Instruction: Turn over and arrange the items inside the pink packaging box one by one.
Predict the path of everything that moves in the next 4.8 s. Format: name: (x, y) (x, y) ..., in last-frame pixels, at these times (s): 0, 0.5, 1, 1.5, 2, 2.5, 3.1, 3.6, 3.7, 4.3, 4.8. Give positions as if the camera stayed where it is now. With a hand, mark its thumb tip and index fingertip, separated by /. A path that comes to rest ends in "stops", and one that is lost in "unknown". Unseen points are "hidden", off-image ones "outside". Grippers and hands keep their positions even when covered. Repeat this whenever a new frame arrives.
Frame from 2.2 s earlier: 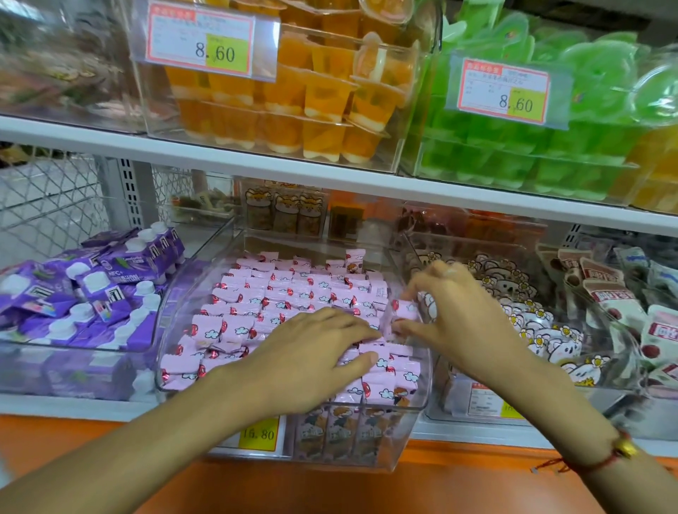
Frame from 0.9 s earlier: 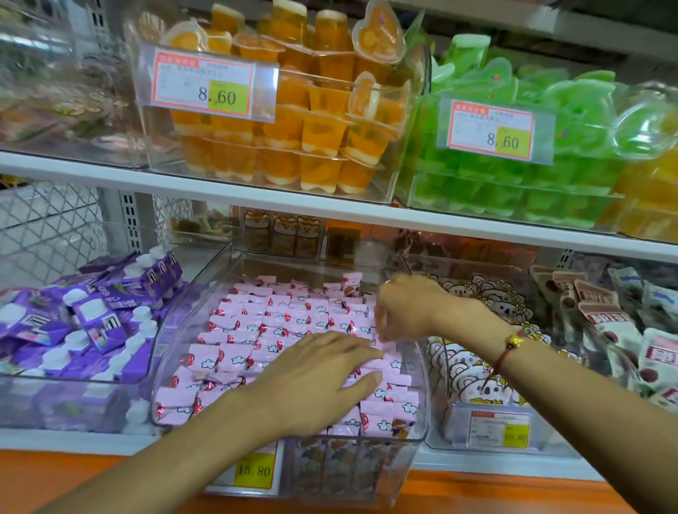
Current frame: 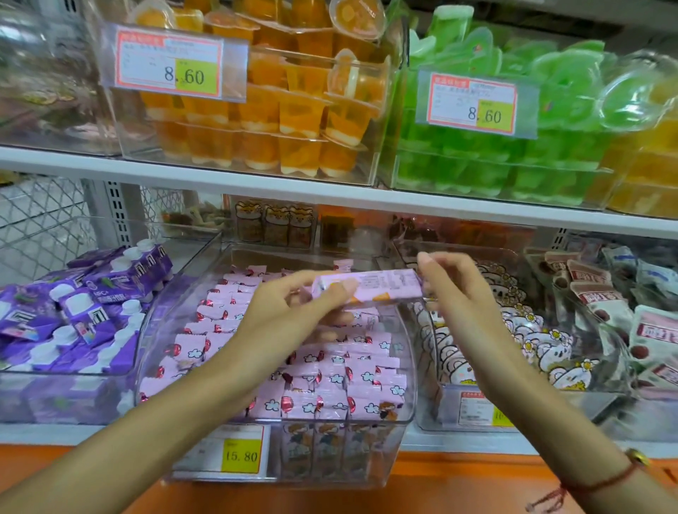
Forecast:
pink wrapped snack bar: (368, 287) (403, 281) (387, 279) (378, 331) hidden hidden hidden hidden hidden hidden hidden
pink wrapped snack bar: hidden hidden hidden hidden (365, 296) (366, 308) (379, 288) (359, 302) (366, 287) (372, 287) (376, 316)
left hand: (355, 285)/(357, 275) (327, 269)/(337, 271) (359, 351)/(368, 330) (361, 352)/(369, 329) (366, 340)/(370, 317) (365, 342)/(370, 318) (367, 323)/(381, 263) (348, 268)/(357, 296) (336, 258)/(349, 269) (342, 337)/(350, 311) (344, 337)/(352, 312)
right hand: (418, 255)/(413, 261) (398, 270)/(389, 257) (386, 271)/(384, 237) (369, 320)/(359, 318) (366, 292)/(360, 290) (367, 289)/(377, 293) (425, 266)/(410, 275) (346, 311)/(342, 265) (359, 293)/(353, 265) (369, 285)/(370, 256) (371, 304)/(381, 306)

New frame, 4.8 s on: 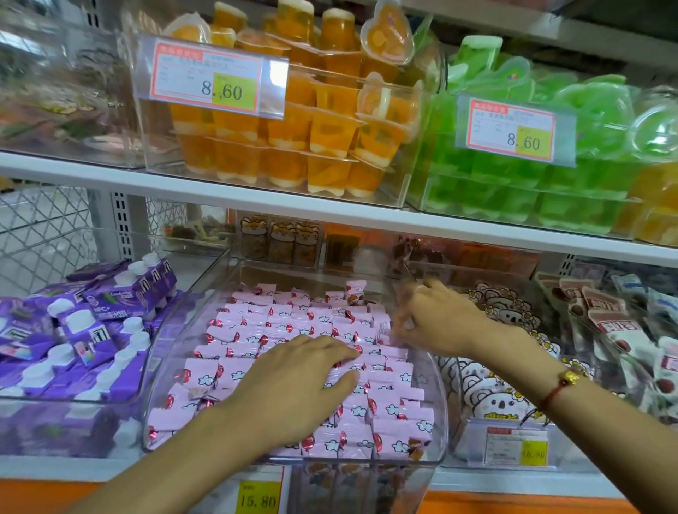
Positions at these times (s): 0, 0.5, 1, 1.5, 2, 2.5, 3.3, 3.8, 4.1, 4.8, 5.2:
pink wrapped snack bar: hidden (382, 322) (382, 322) (381, 313) (388, 298) (406, 316) (432, 291) (390, 314) (388, 331) hidden hidden
pink wrapped snack bar: hidden hidden hidden hidden hidden hidden hidden hidden hidden (377, 312) (378, 286)
left hand: (365, 365)/(371, 337) (381, 337)/(390, 334) (376, 323)/(375, 308) (390, 327)/(381, 320) (392, 264)/(386, 268) (352, 280)/(355, 281) (371, 332)/(366, 313) (362, 340)/(358, 314) (374, 330)/(387, 305) (380, 309)/(368, 301) (372, 257)/(371, 263)
right hand: (388, 329)/(399, 331) (425, 333)/(406, 325) (425, 352)/(407, 321) (420, 355)/(408, 330) (442, 320)/(424, 308) (406, 326)/(413, 299) (450, 286)/(468, 276) (382, 317)/(385, 296) (399, 316)/(387, 305) (441, 339)/(439, 311) (440, 338)/(438, 322)

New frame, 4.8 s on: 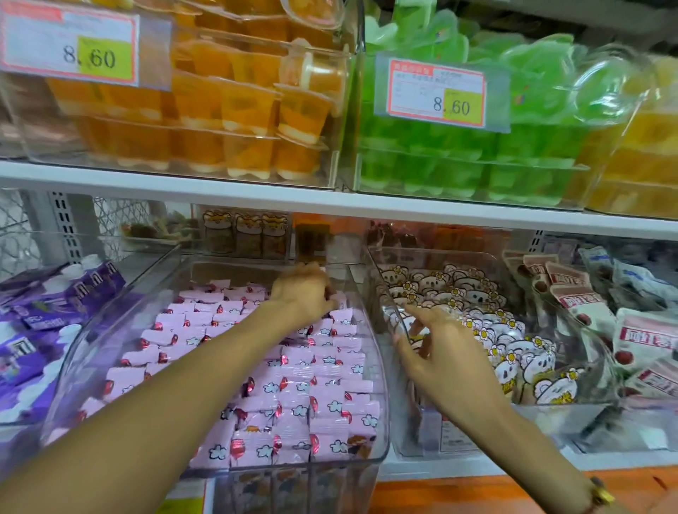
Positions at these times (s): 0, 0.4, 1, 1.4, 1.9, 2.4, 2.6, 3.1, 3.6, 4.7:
pink wrapped snack bar: (338, 301) (332, 274) (318, 306) (342, 299) (357, 269) (339, 307) (340, 312) hidden hidden hidden
pink wrapped snack bar: (314, 278) (314, 278) (314, 278) (314, 278) (314, 278) (314, 278) (314, 278) (322, 283) (328, 288) (336, 258)
left hand: (340, 298)/(329, 291) (324, 245)/(323, 250) (260, 267)/(278, 271) (290, 283)/(295, 264) (294, 340)/(293, 320) (295, 334)/(300, 307) (289, 308)/(307, 292) (329, 285)/(338, 283) (330, 297)/(330, 282) (299, 256)/(313, 272)
right hand: (395, 327)/(395, 297) (394, 325)/(395, 308) (314, 327)/(315, 281) (385, 258)/(328, 297) (360, 262)/(381, 249) (344, 302)/(332, 296) (359, 295)/(346, 291) (383, 310)/(373, 300) (377, 320)/(366, 317) (340, 291)/(350, 236)

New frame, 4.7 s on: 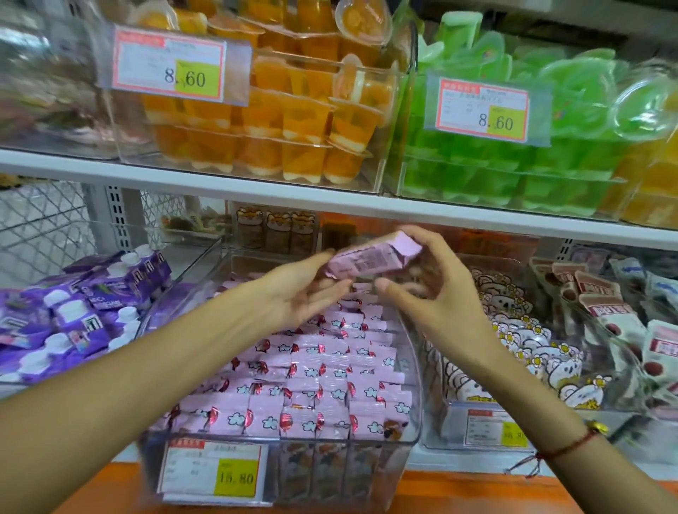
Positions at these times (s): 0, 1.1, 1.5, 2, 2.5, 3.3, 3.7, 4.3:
clear plastic bin of pink snack packets: (282, 375) (282, 375) (282, 375) (282, 375) (282, 375) (293, 381) (296, 377) (306, 350)
pink wrapped snack bar: (373, 258) (419, 262) (384, 254) (365, 282) (367, 300) hidden hidden hidden
left hand: (338, 254)/(349, 270) (360, 283)/(358, 275) (337, 270)/(342, 265) (332, 266)/(347, 263) (361, 290)/(368, 290) (177, 322)/(160, 306) (178, 318)/(173, 317) (196, 286)/(196, 293)
right hand: (377, 288)/(390, 238) (426, 259)/(447, 254) (386, 256)/(401, 230) (372, 285)/(363, 272) (395, 319)/(381, 294) (391, 343)/(401, 325) (400, 342)/(406, 339) (400, 305)/(404, 307)

